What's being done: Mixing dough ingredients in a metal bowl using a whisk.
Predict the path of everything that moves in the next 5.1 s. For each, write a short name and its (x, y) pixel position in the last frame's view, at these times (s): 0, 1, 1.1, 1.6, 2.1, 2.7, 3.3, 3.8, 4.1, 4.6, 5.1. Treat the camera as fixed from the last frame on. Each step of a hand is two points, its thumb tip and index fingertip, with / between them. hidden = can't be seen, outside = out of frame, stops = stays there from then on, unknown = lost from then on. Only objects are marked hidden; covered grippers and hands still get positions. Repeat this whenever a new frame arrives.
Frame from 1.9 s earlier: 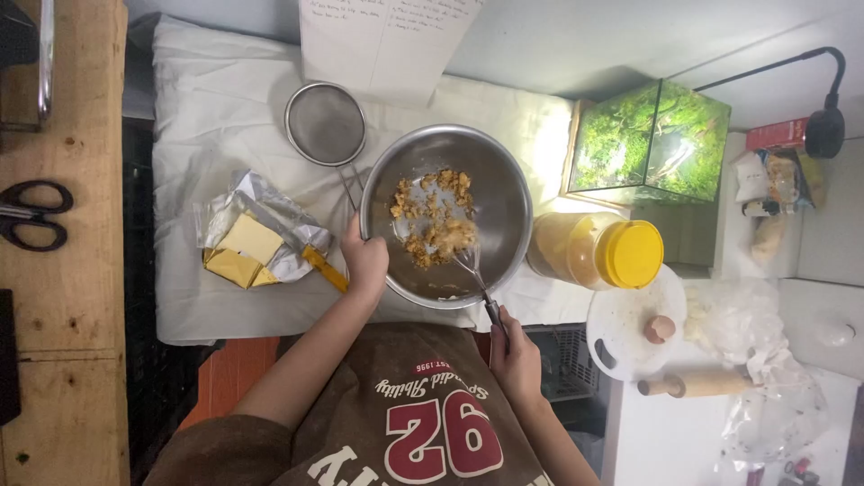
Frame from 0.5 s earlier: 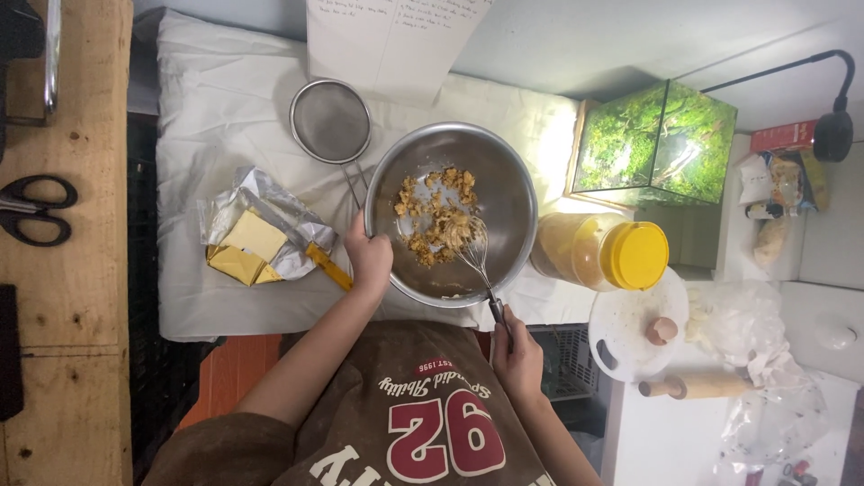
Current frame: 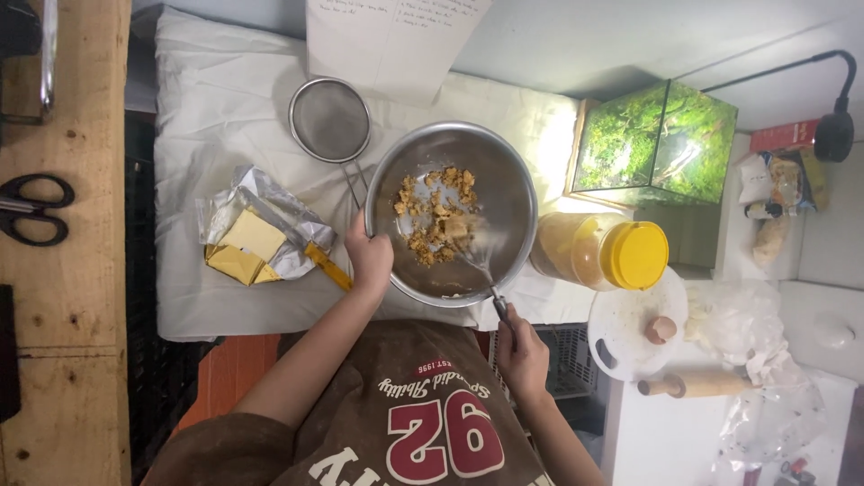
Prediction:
stainless steel mixing bowl: (451, 213) (464, 227) (466, 230) (467, 219) (466, 216) (471, 209) (466, 213) (465, 238) stops
metal whisk: (487, 277) (462, 267) (474, 249) (477, 245) (460, 245) (491, 238) (484, 227) (470, 237) (480, 241) (514, 216) (499, 245)
left hand: (381, 236)/(380, 201) (385, 246)/(387, 192) (389, 248)/(391, 194) (385, 241)/(389, 197) (386, 233)/(390, 203) (386, 222)/(375, 168) (390, 222)/(347, 172) (310, 252)/(297, 227) (238, 272)/(233, 271) (256, 276)/(251, 284) (334, 217)/(336, 210)
right hand: (502, 326)/(509, 306) (490, 302)/(489, 283) (500, 280)/(497, 263) (499, 263)/(502, 256) (489, 264)/(493, 267) (511, 269)/(509, 246) (506, 232)/(494, 227) (485, 242)/(474, 234) (494, 239)/(482, 233) (534, 222)/(522, 217) (517, 254)/(506, 246)

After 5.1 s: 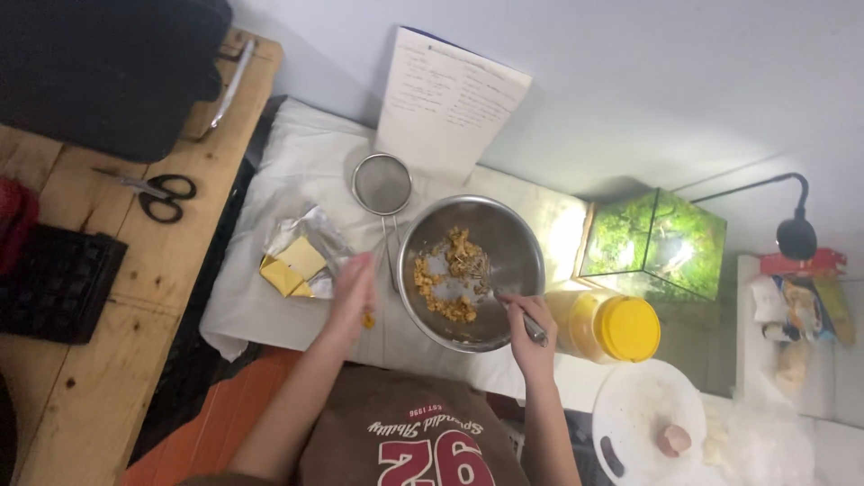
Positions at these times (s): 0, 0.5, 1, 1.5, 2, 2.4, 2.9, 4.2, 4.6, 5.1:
stainless steel mixing bowl: (471, 273) (471, 273) (471, 273) (471, 273) (471, 273) (471, 273) (471, 273) (469, 256) stops
metal whisk: (499, 296) (490, 288) (497, 288) (500, 297) (489, 290) (487, 291) (478, 298) (494, 274) (501, 263) (481, 275)
left hand: (370, 257)/(372, 257) (388, 261)/(391, 275) (379, 262)/(390, 269) (373, 265)/(385, 268) (386, 277)/(394, 282) (382, 274)/(388, 285) (390, 282)/(393, 266) (414, 261)/(401, 243) (414, 256)/(415, 215) (413, 256)/(419, 218)
right hand: (514, 305)/(505, 297) (507, 296)/(496, 289) (509, 294)/(500, 288) (521, 301)/(509, 300) (506, 298)/(499, 292) (504, 314)/(506, 301) (498, 322)/(496, 316) (506, 289)/(504, 280) (531, 270)/(521, 266) (492, 305)/(500, 280)

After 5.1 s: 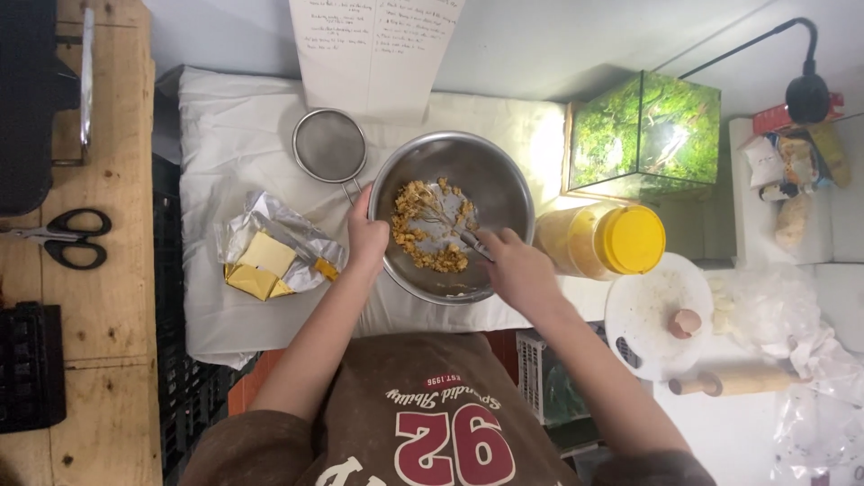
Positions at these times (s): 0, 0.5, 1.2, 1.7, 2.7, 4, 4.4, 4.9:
metal whisk: (462, 234) (474, 224) (487, 215) (468, 228) (490, 275) (485, 268) (476, 274) (477, 276)
left hand: (383, 226)/(379, 180) (382, 227)/(379, 185) (384, 231)/(376, 186) (384, 236)/(383, 191) (383, 228)/(382, 188) (396, 235)/(370, 204) (389, 239)/(365, 211) (301, 288)/(258, 263)
right hand: (481, 264)/(484, 233) (497, 242)/(494, 232) (510, 236)/(503, 250) (477, 249)/(486, 238) (507, 324)/(506, 295) (506, 315)/(516, 271) (495, 313)/(499, 271) (492, 311)/(504, 266)

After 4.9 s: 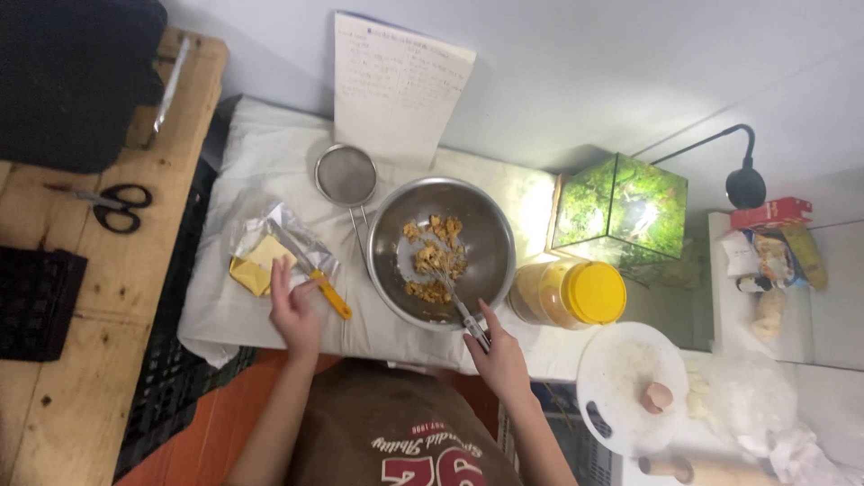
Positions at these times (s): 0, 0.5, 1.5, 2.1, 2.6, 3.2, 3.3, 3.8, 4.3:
metal whisk: (458, 302) (446, 286) (453, 301) (462, 303) stops
left hand: (304, 288)/(275, 257) (234, 326)/(197, 314) (241, 292)/(243, 295) stops
right hand: (466, 337)/(483, 299) (466, 315)/(471, 290) (495, 329)/(480, 317) (516, 316)/(521, 307) (493, 296)/(491, 287) (489, 292)/(478, 295) (488, 292)/(478, 295) (481, 290)/(482, 285) (485, 291)/(476, 295)

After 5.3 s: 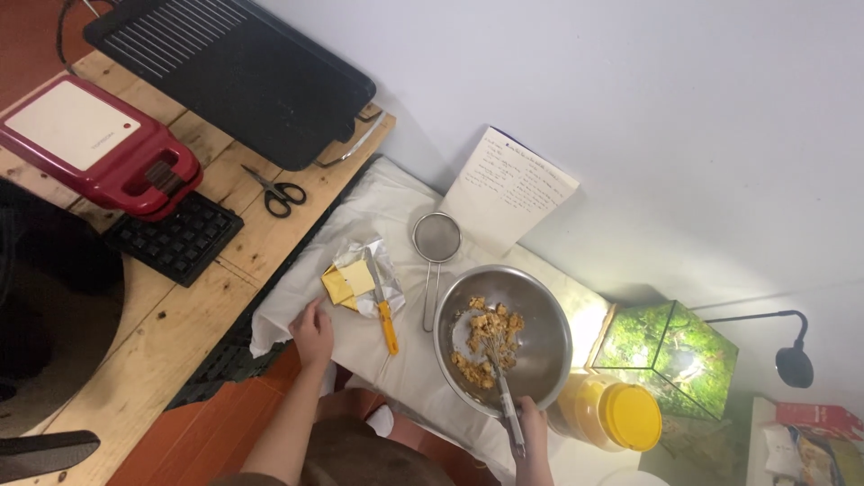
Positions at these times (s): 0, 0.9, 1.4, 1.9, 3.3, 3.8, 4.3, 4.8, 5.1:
stainless steel mixing bowl: (502, 340) (446, 271) (367, 171) (295, 95) (300, 108) (296, 96) (346, 117) (460, 212) (497, 275)
metal whisk: (504, 386) (504, 386) (504, 386) (504, 386) (345, 115) (354, 144) (442, 236) (518, 283) (481, 338)
left hand: (322, 311)/(322, 297) (358, 246)/(363, 236) (271, 195)/(280, 175) (228, 140)/(226, 116) (237, 122)/(185, 92) (231, 131)/(201, 76) (260, 179)/(231, 109) (378, 242)/(375, 181) (428, 283)/(430, 231)
right hand: (520, 398)/(510, 401) (515, 310)/(509, 303) (528, 223)/(511, 203) (462, 157)/(465, 131) (310, 76)/(305, 81) (332, 117)/(316, 118) (439, 219)/(422, 215) (535, 289)/(525, 275) (546, 362)/(534, 354)

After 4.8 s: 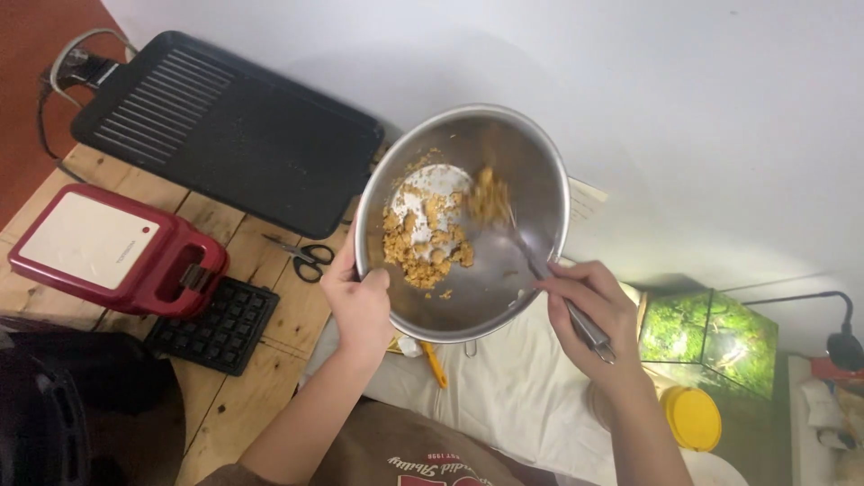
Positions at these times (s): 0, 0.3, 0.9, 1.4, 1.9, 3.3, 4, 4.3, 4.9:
stainless steel mixing bowl: (462, 223) (517, 277) (536, 316) (525, 339) (512, 361) (516, 353) stops
metal whisk: (537, 269) (520, 331) (534, 347) (542, 361) (540, 392) (531, 375) (559, 395) (537, 356) (549, 400)
left hand: (385, 273)/(369, 212) (444, 301)/(436, 247) (467, 327)/(466, 276) (467, 346)/(465, 302) (457, 371)/(456, 336) (459, 364)/(460, 337) (459, 363)/(460, 339) (462, 365)/(461, 338) (464, 365)/(467, 338)
right hand: (554, 294)/(540, 282) (579, 364)/(565, 358) (589, 388)/(578, 384) (586, 380)/(574, 377) (570, 403)/(566, 394) (550, 394)/(539, 384) (591, 398)/(579, 397) (563, 372)/(554, 373) (576, 458)/(569, 419)

